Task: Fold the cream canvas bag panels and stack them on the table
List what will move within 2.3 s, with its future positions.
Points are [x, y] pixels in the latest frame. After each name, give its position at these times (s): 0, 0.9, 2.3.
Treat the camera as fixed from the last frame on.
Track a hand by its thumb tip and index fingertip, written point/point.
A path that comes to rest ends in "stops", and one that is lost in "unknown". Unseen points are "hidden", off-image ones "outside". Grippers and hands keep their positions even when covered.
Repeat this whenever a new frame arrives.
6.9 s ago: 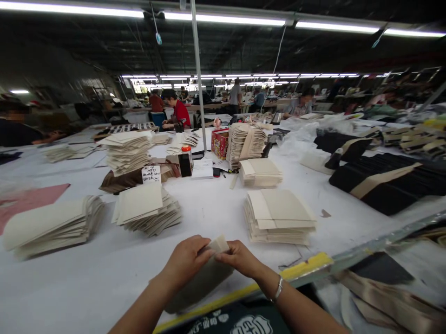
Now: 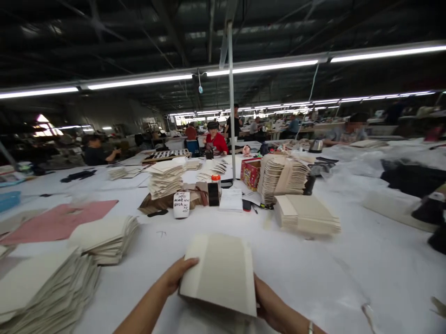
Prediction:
large stack of cream panels: [220, 276] [190, 262] [179, 261]
left hand: [198, 259]/[202, 256] [149, 287]/[152, 286] [166, 266]/[165, 268]
right hand: [246, 268]/[235, 279] [202, 224]/[202, 237] [189, 227]/[191, 242]

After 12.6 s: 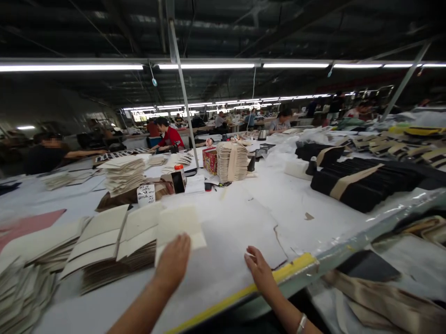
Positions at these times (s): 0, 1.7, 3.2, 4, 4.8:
cream panel with adhesive tape: [180, 232] [204, 257] [207, 274] stops
bunch of tape backing strips: hidden hidden [233, 254] [223, 260] [222, 262]
left hand: [183, 258]/[189, 244] [213, 265]/[214, 250] [210, 250]/[213, 243] [208, 249]/[211, 240] [209, 275]/[211, 244]
right hand: [244, 259]/[246, 250] [214, 215]/[213, 215] [222, 237]/[221, 240] [217, 240]/[219, 243] [212, 249]/[212, 250]

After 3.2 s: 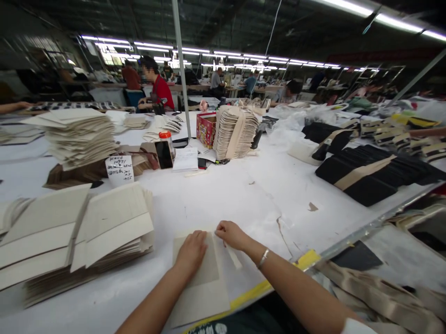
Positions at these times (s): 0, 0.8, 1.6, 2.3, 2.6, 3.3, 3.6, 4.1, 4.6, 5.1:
bunch of tape backing strips: [233, 255] [219, 259] [219, 267] [251, 253] [238, 246] [217, 257] [216, 261] [223, 290] [264, 250] [211, 263]
left hand: [204, 249]/[207, 237] [201, 246]/[205, 235] [203, 278]/[204, 239] [194, 247]/[199, 237] [195, 240]/[198, 237] [195, 256]/[198, 242] [196, 276]/[198, 245] [193, 283]/[198, 240] [187, 262]/[194, 240] [186, 242]/[191, 239]
right hand: [219, 233]/[218, 237] [212, 233]/[214, 236] [208, 250]/[206, 249] [245, 228]/[247, 234] [218, 226]/[223, 229] [206, 235]/[208, 234] [198, 243]/[197, 237] [201, 280]/[200, 276] [248, 232]/[252, 240] [196, 238]/[199, 242]

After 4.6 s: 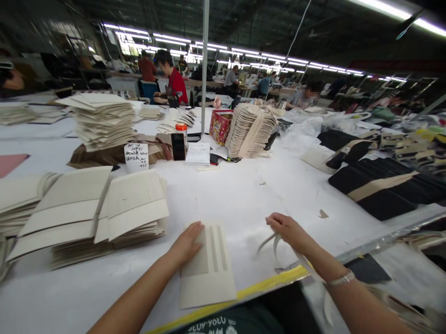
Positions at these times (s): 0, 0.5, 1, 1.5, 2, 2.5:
bunch of tape backing strips: [277, 245] [220, 252] [217, 252] [218, 251] [224, 298] [264, 291]
left hand: [198, 247]/[205, 229] [197, 229]/[201, 228] [197, 236]/[200, 229] [194, 260]/[198, 238] [194, 270]/[198, 234] [193, 266]/[198, 237]
right hand: [261, 226]/[264, 235] [207, 228]/[209, 232] [207, 229]/[210, 231] [200, 232]/[201, 231] [201, 263]/[202, 262] [252, 256]/[254, 265]

